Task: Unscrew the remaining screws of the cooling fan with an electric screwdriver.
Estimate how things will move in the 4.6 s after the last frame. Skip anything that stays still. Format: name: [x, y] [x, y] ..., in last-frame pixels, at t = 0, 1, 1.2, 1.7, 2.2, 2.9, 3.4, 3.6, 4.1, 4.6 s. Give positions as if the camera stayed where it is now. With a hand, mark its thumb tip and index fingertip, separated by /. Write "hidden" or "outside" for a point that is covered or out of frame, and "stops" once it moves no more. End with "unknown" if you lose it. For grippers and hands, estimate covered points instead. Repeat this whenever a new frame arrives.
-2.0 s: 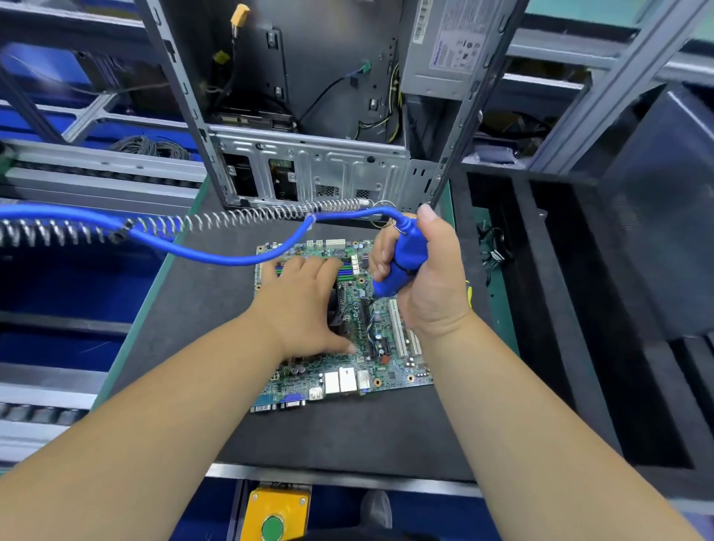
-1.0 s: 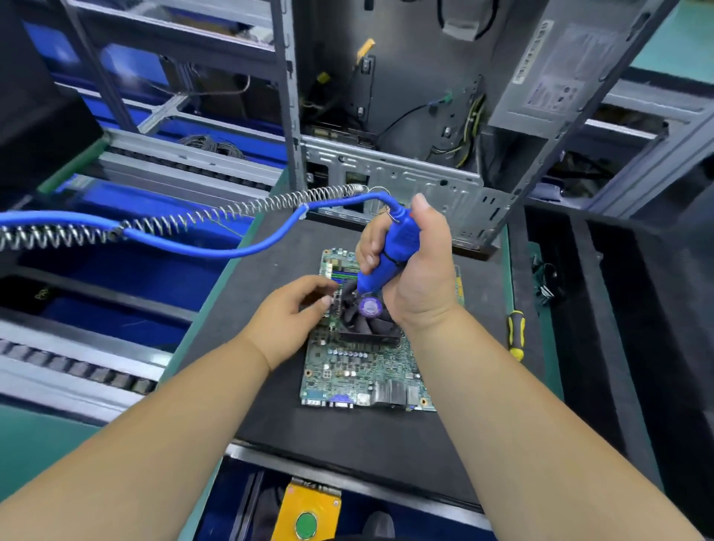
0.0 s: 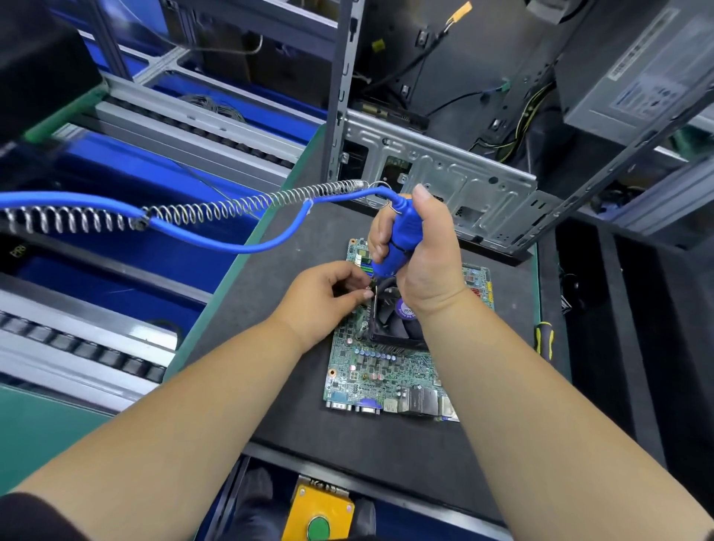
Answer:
blue electric screwdriver: [400, 240] [378, 238] [388, 232] [389, 244] [398, 246] [426, 260] [404, 282] [401, 285] [374, 299] [390, 292]
left hand: [368, 295]/[370, 285] [402, 337]/[393, 266] [403, 339]/[392, 268] [402, 343]/[396, 262] [404, 343]/[400, 265] [365, 339]/[362, 291] [366, 338]/[360, 321] stops
right hand: [407, 191]/[382, 243] [361, 191]/[363, 240] [376, 187]/[376, 234] [384, 198]/[372, 247] [394, 198]/[377, 248] [438, 206]/[408, 264] [412, 231]/[386, 287] [402, 235]/[380, 292] [371, 255]/[358, 298] [407, 236]/[387, 275]

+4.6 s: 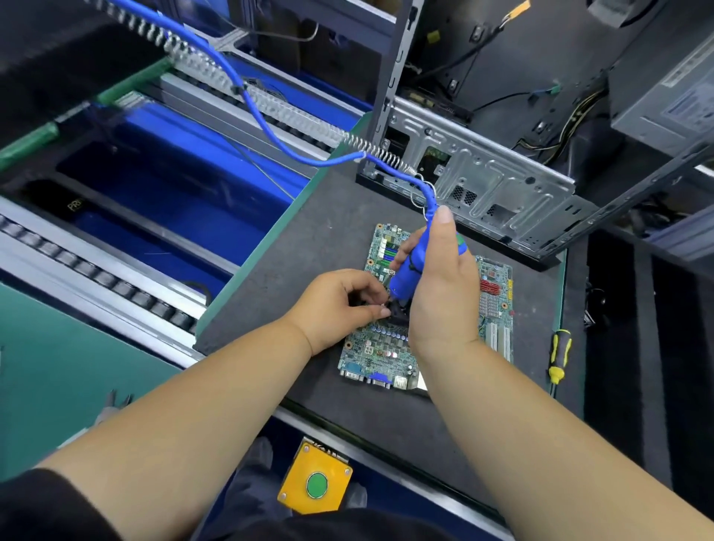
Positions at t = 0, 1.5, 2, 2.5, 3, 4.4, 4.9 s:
blue electric screwdriver: [415, 265] [419, 262] [421, 257] [412, 226] [278, 273] [35, 380] [30, 406]
left hand: [384, 312]/[384, 301] [382, 314]/[373, 307] [382, 309]/[373, 306] [362, 306]/[376, 275] [312, 316]/[281, 281] [18, 389]/outside [192, 348]/[189, 353]
right hand: [439, 214]/[415, 250] [421, 214]/[404, 266] [421, 204]/[401, 257] [404, 244]/[398, 217] [258, 277]/[256, 259] [102, 311]/[99, 296] [236, 308]/[231, 290]

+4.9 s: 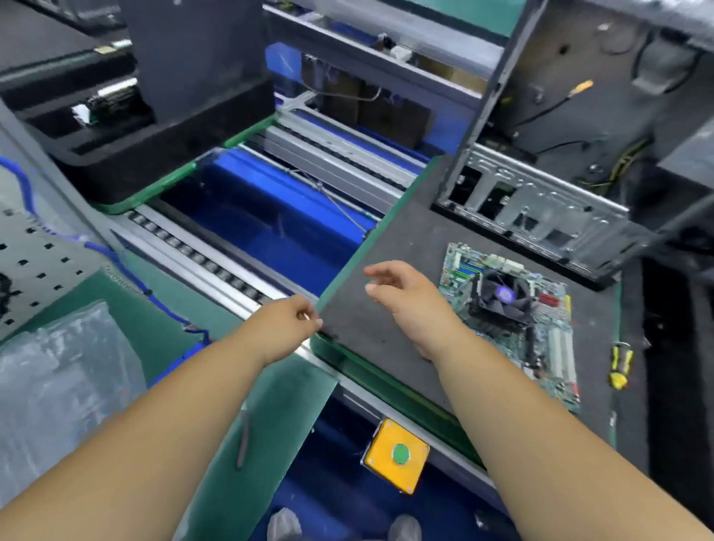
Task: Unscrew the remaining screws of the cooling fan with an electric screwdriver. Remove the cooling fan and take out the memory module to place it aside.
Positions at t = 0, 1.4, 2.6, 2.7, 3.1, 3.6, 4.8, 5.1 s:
black cooling fan with heatsink: [502, 298] [600, 273] outside outside outside outside outside outside
left hand: [318, 321]/[314, 325] [604, 289]/[552, 252] outside outside/[711, 341] outside outside [490, 277]/[504, 273] [488, 324]/[489, 294]
right hand: [366, 286]/[362, 273] [598, 291]/[580, 252] outside outside outside outside [532, 307]/[529, 293] [491, 323]/[497, 295]

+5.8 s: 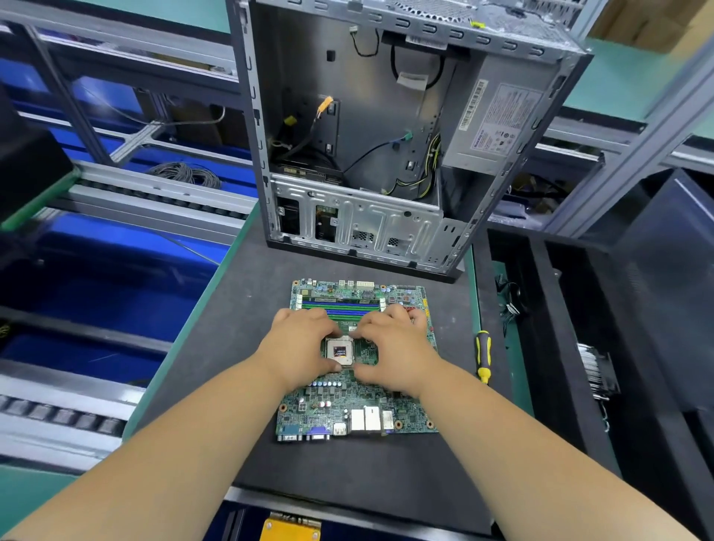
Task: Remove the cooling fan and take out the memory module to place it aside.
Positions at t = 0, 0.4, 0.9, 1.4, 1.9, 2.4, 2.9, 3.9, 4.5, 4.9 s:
square CPU chip: [340, 351] [340, 351] [340, 351] [340, 351] [339, 325] [388, 294] [467, 302] hidden [483, 316] [483, 316]
left hand: [344, 365]/[343, 330] [344, 363]/[343, 327] [328, 360]/[335, 324] [321, 360]/[324, 326] [312, 327]/[324, 315] [378, 295]/[383, 288] [441, 300]/[443, 288] [393, 312]/[407, 306] [340, 328]/[360, 334] [324, 344]/[345, 352]
right hand: [349, 361]/[347, 331] [355, 315]/[358, 319] [337, 333]/[339, 320] [325, 365]/[331, 342] [328, 337]/[331, 314] [392, 310]/[393, 274] [464, 314]/[465, 290] [472, 295]/[467, 284] [384, 313]/[378, 314] [350, 348]/[358, 343]

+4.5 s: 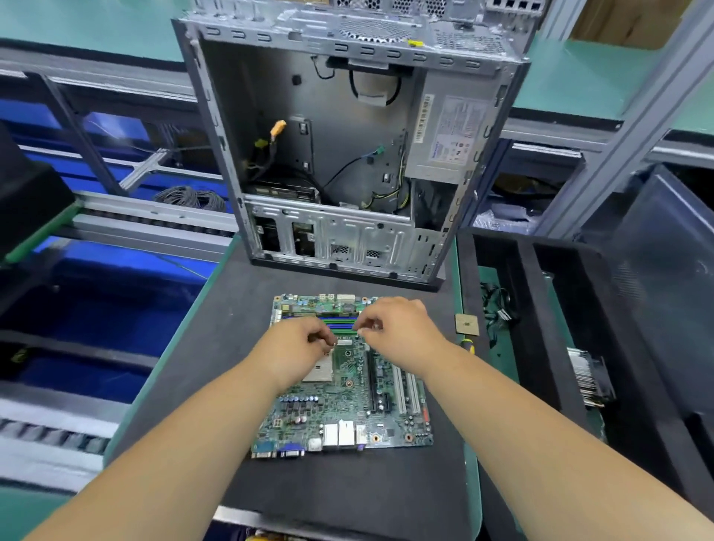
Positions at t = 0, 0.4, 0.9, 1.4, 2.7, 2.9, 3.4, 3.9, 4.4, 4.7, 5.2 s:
green memory module: [335, 315] [335, 315] [335, 315] [335, 315] [335, 315] [335, 315] [316, 313] [339, 279] [461, 290] [479, 293] [460, 287]
left hand: [315, 342]/[334, 347] [300, 359]/[319, 366] [298, 351]/[313, 353] [271, 312]/[272, 308] [274, 302]/[267, 313] [273, 302]/[264, 317] [276, 303]/[274, 319] [289, 283]/[290, 285] [394, 309]/[402, 308] [402, 309]/[411, 307] [370, 313]/[379, 308]
right hand: [358, 326]/[353, 327] [325, 362]/[335, 356] [323, 382]/[342, 369] [371, 306]/[369, 314] [368, 307]/[378, 322] [368, 307]/[375, 323] [332, 312]/[333, 306] [350, 293]/[352, 292] [464, 312]/[465, 305] [478, 302]/[483, 295] [455, 295]/[468, 293]

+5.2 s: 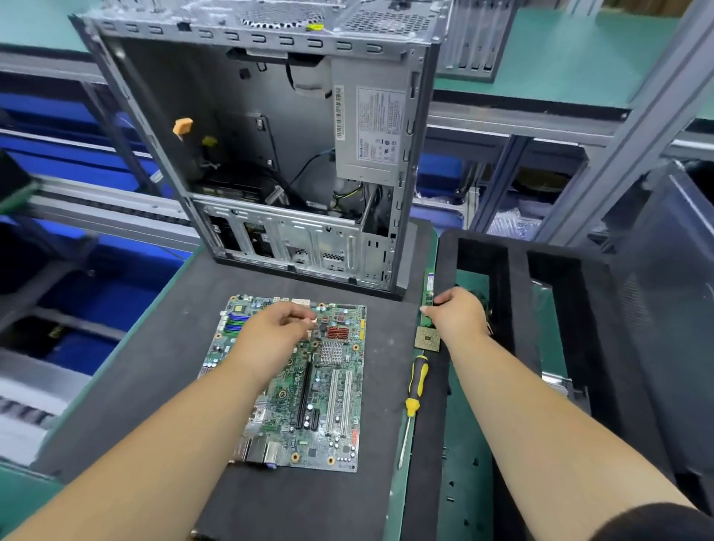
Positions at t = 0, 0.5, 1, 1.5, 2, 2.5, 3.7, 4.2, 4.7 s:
green motherboard: [288, 379] [288, 379] [288, 379] [288, 379] [289, 381] [284, 364] [560, 345] [529, 322] [520, 326]
left hand: [306, 322]/[316, 317] [269, 328]/[279, 321] [222, 328]/[217, 316] [222, 325]/[220, 314] [207, 342]/[212, 344] [204, 318]/[217, 314] [411, 304]/[427, 310] [378, 313]/[392, 314] [362, 332]/[376, 331]
right hand: [421, 305]/[436, 304] [385, 296]/[386, 303] [306, 330]/[314, 323] [308, 329]/[306, 325] [350, 348]/[391, 344] [348, 354]/[372, 359] [665, 322]/[666, 319] [573, 296]/[599, 304] [557, 311]/[583, 315]

